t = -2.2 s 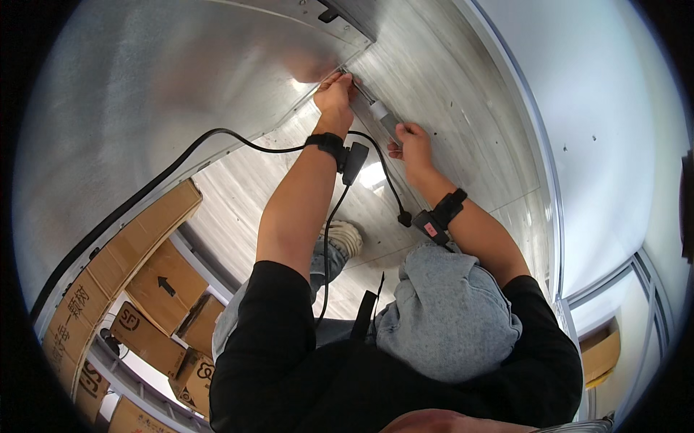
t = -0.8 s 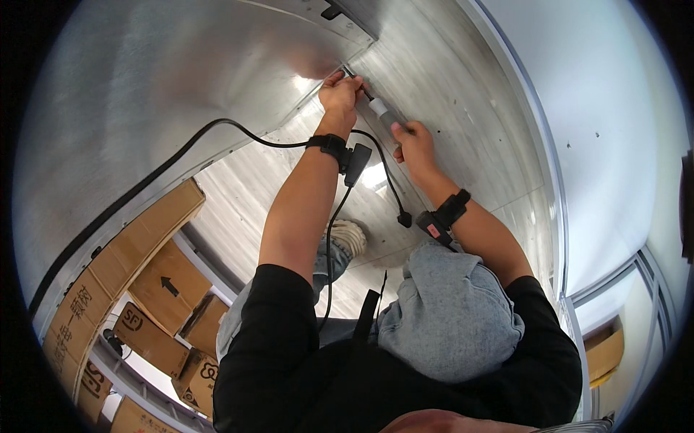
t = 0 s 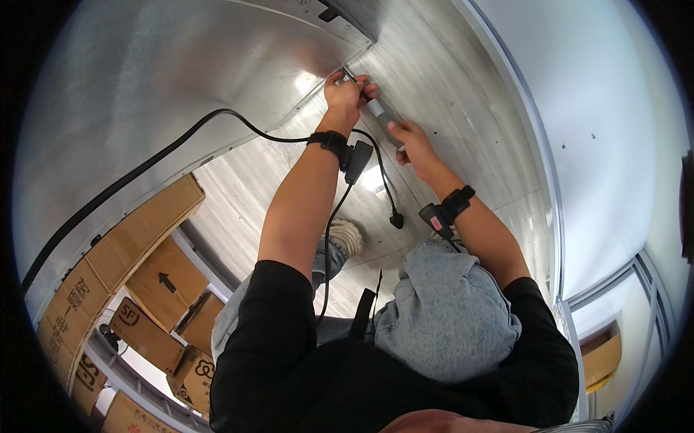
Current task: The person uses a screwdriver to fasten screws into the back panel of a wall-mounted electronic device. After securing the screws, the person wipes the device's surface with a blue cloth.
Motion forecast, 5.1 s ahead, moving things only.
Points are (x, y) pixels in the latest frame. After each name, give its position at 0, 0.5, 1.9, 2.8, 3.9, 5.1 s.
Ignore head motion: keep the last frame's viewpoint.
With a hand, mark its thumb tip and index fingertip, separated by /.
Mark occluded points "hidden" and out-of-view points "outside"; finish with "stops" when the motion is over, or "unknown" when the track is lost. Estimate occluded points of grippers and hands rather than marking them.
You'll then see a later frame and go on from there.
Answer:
grey-handled screwdriver: (375, 107) (378, 106) (565, 186) (502, 155) (369, 157) (340, 148)
small screw: (564, 147) (564, 147) (564, 147) (474, 87) (316, 143) (313, 110)
left hand: (359, 82)/(344, 73) (359, 82)/(344, 74) (551, 139)/(558, 126) (458, 80)/(466, 82) (315, 142)/(319, 138) (311, 108)/(319, 106)
right hand: (394, 122)/(394, 131) (391, 116)/(393, 127) (560, 212)/(558, 199) (512, 182)/(511, 168) (393, 167)/(404, 165) (346, 165)/(358, 160)

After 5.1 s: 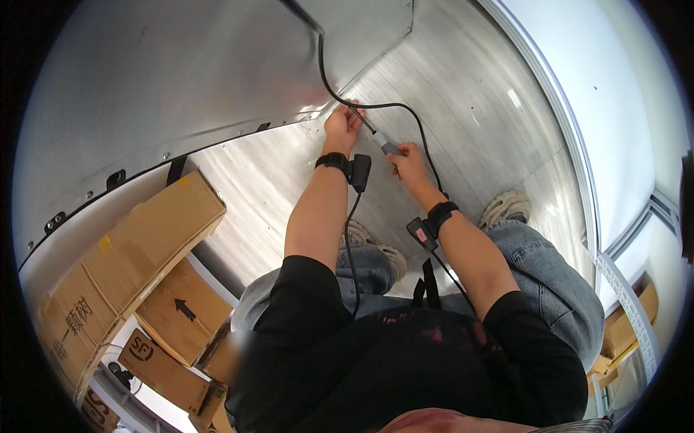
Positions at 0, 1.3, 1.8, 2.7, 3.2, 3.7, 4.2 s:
right hand: (387, 153)/(396, 148) (384, 149)/(396, 141) (393, 144)/(396, 146) (399, 138)/(394, 145) (395, 144)/(391, 156) (398, 137)/(390, 150) (394, 137)/(388, 153)

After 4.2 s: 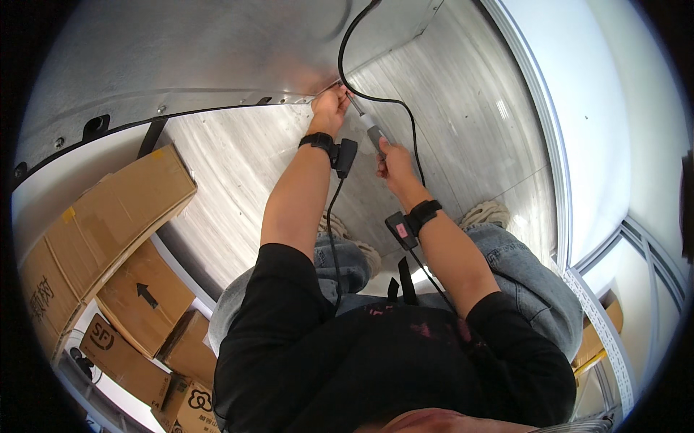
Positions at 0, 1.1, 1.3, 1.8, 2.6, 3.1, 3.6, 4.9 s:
grey-handled screwdriver: (367, 120) (367, 119) (368, 118) (369, 128) (567, 355) hidden hidden hidden
left hand: (342, 88)/(340, 83) (349, 92)/(354, 94) (351, 93)/(353, 93) (343, 93)/(349, 93) (456, 228)/(432, 259) unknown
right hand: (385, 134)/(375, 149) (378, 130)/(372, 146) (373, 126)/(379, 134) (380, 134)/(377, 142) (566, 393)/(560, 368) unknown

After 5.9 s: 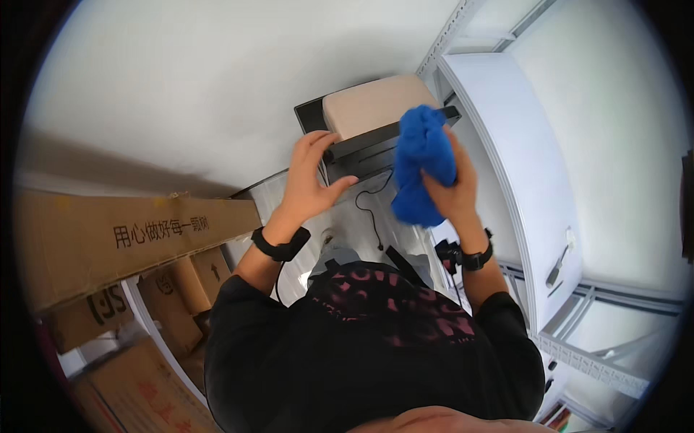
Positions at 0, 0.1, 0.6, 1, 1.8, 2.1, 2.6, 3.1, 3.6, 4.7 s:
blue cloth: (422, 162) (425, 150) (379, 129) (342, 142) (389, 117) (360, 128) (428, 106) (358, 125) (377, 110) (342, 146)
left hand: (356, 183)/(347, 139) (342, 176)/(331, 138) (342, 169)/(339, 148) (336, 167)/(336, 150) (337, 168)/(337, 148) (338, 169)/(337, 150) (340, 171)/(340, 150) (340, 171)/(337, 150) (340, 171)/(339, 148) (330, 169)/(327, 156)
right hand: (426, 180)/(437, 133) (436, 169)/(443, 124) (405, 158)/(388, 125) (370, 175)/(348, 147) (405, 149)/(395, 127) (382, 157)/(369, 136) (449, 129)/(441, 113) (380, 151)/(369, 135) (401, 138)/(389, 120) (348, 177)/(330, 160)

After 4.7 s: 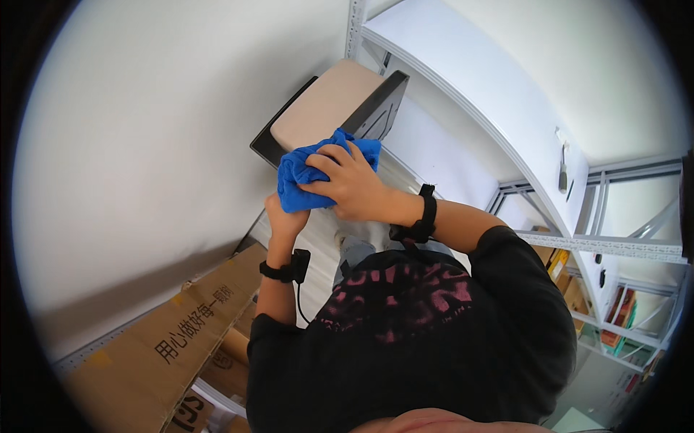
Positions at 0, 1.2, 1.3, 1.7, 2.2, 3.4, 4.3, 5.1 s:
blue cloth: (312, 173) (404, 100) (399, 104) (385, 117) (381, 124) (369, 127) (393, 107) (390, 139)
left hand: (311, 192)/(301, 183) (343, 144)/(344, 115) (344, 144)/(344, 114) (340, 143)/(342, 113) (340, 141)/(343, 112) (334, 137)/(341, 114) stops
right hand: (333, 195)/(307, 190) (405, 110)/(408, 89) (401, 118)/(402, 98) (391, 132)/(389, 116) (387, 140)/(376, 121) (380, 137)/(372, 119) (399, 119)/(392, 104) (394, 146)/(388, 129)

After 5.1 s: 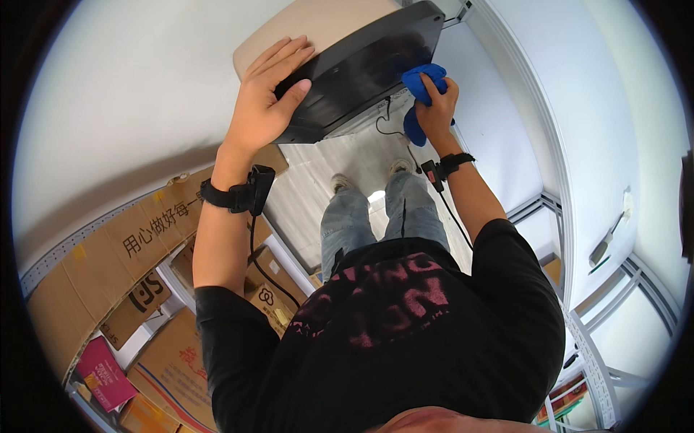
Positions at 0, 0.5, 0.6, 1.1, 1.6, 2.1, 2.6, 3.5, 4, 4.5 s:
blue cloth: (422, 90) (395, 110) (383, 115) (343, 139) (406, 101) (344, 137) (288, 144) (373, 93) (322, 118) (338, 133)
left hand: (300, 79)/(309, 49) (247, 123)/(253, 108) (248, 123)/(254, 107) (243, 125)/(249, 105) (241, 130)/(246, 113) (248, 130)/(252, 115) (253, 120)/(259, 108) (275, 130)/(263, 117) stops
right hand: (425, 100)/(422, 76) (398, 111)/(403, 89) (386, 117)/(390, 95) (343, 143)/(344, 122) (418, 86)/(434, 76) (343, 140)/(352, 123) (295, 153)/(283, 137) (384, 103)/(375, 78) (332, 130)/(316, 110) (345, 143)/(329, 130)

